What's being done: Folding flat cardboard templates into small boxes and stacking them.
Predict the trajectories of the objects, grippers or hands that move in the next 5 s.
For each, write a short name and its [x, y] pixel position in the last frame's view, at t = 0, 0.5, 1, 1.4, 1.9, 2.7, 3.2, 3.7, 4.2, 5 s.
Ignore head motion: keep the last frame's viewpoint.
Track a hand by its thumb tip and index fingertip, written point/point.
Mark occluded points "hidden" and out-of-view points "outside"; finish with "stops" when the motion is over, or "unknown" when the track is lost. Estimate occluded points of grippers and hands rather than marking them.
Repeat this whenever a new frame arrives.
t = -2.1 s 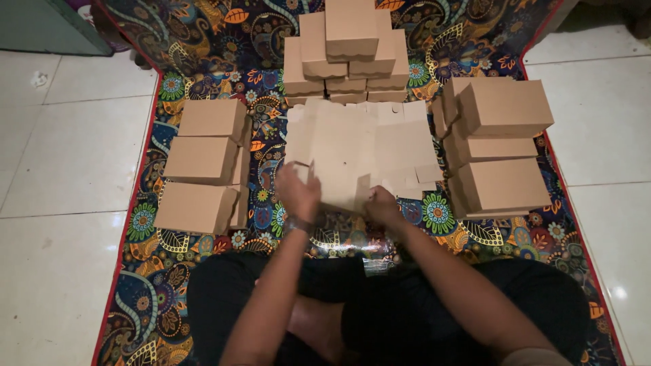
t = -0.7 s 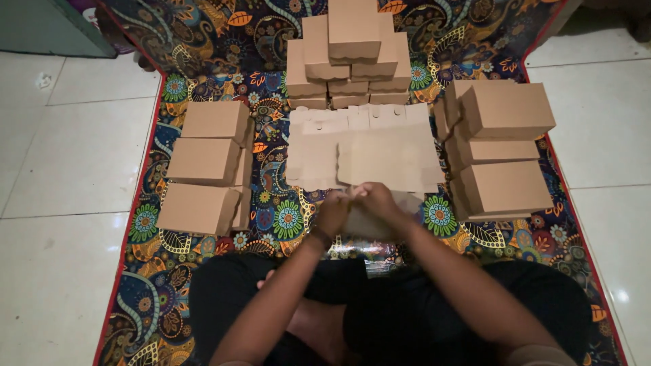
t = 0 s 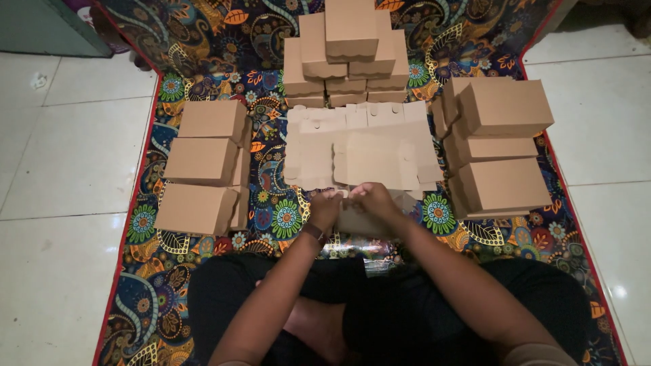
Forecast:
brown cardboard box template: [371, 185] [370, 184] [369, 186] [349, 179] [340, 178] [301, 197] [303, 200] [318, 191] [315, 191] [319, 186]
left hand: [345, 195]/[343, 198] [346, 199]/[342, 202] [346, 202]/[342, 206] [326, 186]/[320, 190] [319, 191]/[311, 193] [334, 188]/[328, 193] [320, 183]/[319, 182] [316, 183]/[316, 178] [339, 194]/[337, 189] [346, 195]/[348, 187]
right hand: [353, 197]/[350, 198] [354, 194]/[352, 192] [353, 201]/[351, 202] [356, 191]/[362, 189] [374, 183]/[376, 185] [323, 214]/[329, 214] [345, 200]/[342, 200] [350, 204]/[352, 200] [347, 199]/[347, 202] [356, 195]/[359, 200]

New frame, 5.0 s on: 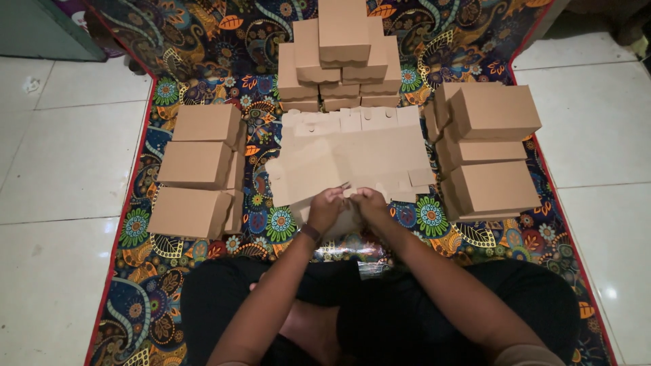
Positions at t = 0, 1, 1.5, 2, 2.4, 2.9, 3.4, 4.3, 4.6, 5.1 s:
brown cardboard box template: [313, 189] [328, 183] [338, 184] [367, 191] [359, 193] [360, 195] [358, 187] [358, 187] [368, 188] [349, 188]
left hand: [341, 198]/[342, 190] [358, 202]/[357, 199] [310, 174]/[286, 170] [346, 182]/[347, 172] [340, 171]/[346, 168] [338, 172]/[342, 169] [333, 170]/[336, 168] [333, 168]/[337, 167] [345, 173]/[331, 161] [312, 170]/[311, 158]
right hand: [350, 197]/[353, 202] [350, 198]/[355, 208] [368, 188]/[370, 191] [364, 153]/[368, 171] [367, 155]/[364, 162] [358, 161]/[360, 163] [343, 172]/[344, 172] [347, 170]/[346, 166] [344, 178]/[345, 176] [357, 166]/[366, 170]

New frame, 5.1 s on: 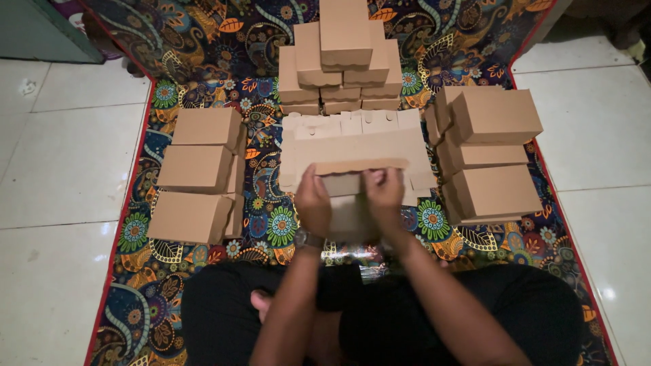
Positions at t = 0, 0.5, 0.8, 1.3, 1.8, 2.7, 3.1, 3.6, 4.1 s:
brown cardboard box template: [354, 195] [341, 190] [334, 191] [333, 190] [326, 186] stops
left hand: [317, 177]/[316, 164] [344, 176]/[335, 184] [339, 179]/[335, 180] [335, 184]/[329, 180] [344, 182]/[340, 174] stops
right hand: [362, 173]/[372, 177] [369, 174]/[368, 173] [354, 178]/[354, 183] [358, 176]/[356, 174] [350, 179]/[353, 176] stops

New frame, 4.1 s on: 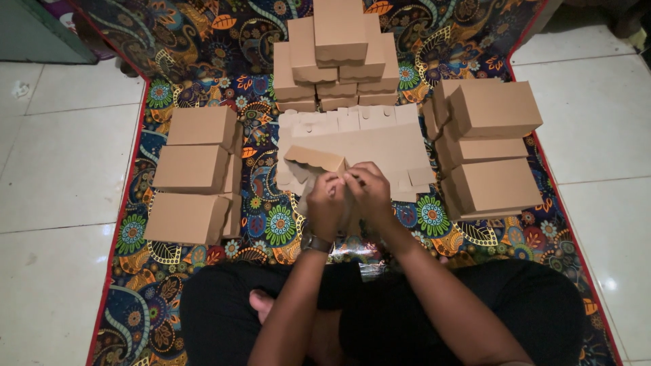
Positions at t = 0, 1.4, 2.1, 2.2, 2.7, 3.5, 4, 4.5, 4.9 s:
brown cardboard box template: [321, 180] [323, 192] [353, 182] [352, 182] [351, 190] [353, 195] [355, 194] [392, 166] [501, 154]
left hand: [341, 183]/[335, 173] [333, 176]/[335, 180] [330, 174]/[319, 173] [327, 177]/[308, 156] [312, 190]/[323, 169] [318, 211]/[331, 191] [341, 225]/[334, 184] [368, 210]/[345, 172] [359, 203]/[355, 181]
right hand: [345, 175]/[345, 172] [338, 189]/[346, 174] [382, 161]/[384, 145] [382, 164]/[386, 144] [388, 184]/[380, 162] [388, 207]/[377, 199] [370, 208]/[380, 182] [421, 159]/[433, 137] [537, 153]/[540, 141]

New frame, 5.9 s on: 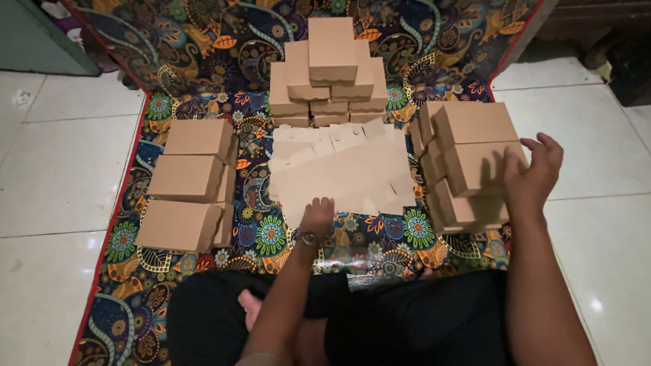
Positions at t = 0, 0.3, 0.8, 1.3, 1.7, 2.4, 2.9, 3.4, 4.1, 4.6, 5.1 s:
brown cardboard box template: [343, 179] [341, 177] [324, 157] [355, 174] [360, 143] [336, 185] [331, 184] [331, 182] [338, 198] [334, 197] [333, 211]
left hand: [327, 205]/[327, 201] [320, 211]/[325, 203] [304, 182]/[306, 175] [286, 180]/[288, 173] [300, 180]/[316, 194] [315, 216]/[305, 200] [337, 218]/[336, 196] [355, 228]/[338, 203] [315, 198]/[306, 195] [336, 205]/[330, 189] [310, 188]/[287, 176]
right hand: [511, 152]/[521, 143] [505, 152]/[512, 141] [417, 168]/[425, 158] [390, 182]/[395, 175] [407, 189]/[412, 191] [379, 213]/[384, 199] [344, 231]/[346, 206] [344, 239]/[344, 209] [357, 197]/[367, 187] [341, 205]/[345, 196] [363, 196]/[373, 181]

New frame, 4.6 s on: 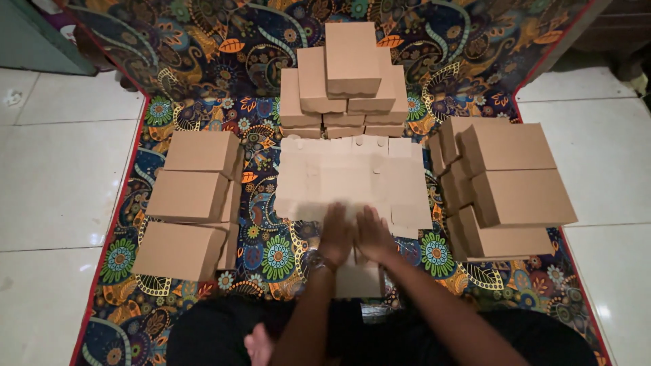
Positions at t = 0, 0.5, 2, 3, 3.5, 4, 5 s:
brown cardboard box template: [348, 216] [347, 232] [345, 229] [354, 212] [352, 212] [351, 206] [355, 210]
left hand: [350, 223]/[343, 207] [323, 206]/[299, 193] [337, 193]/[332, 182] [346, 270]/[342, 252] [346, 269]/[336, 262] [340, 237]/[344, 227] [336, 251]/[330, 241]
right hand: [356, 226]/[359, 215] [380, 218]/[390, 202] [357, 201]/[359, 175] [374, 262]/[372, 248] [381, 266]/[383, 264] [375, 249]/[362, 241] [376, 242]/[381, 245]

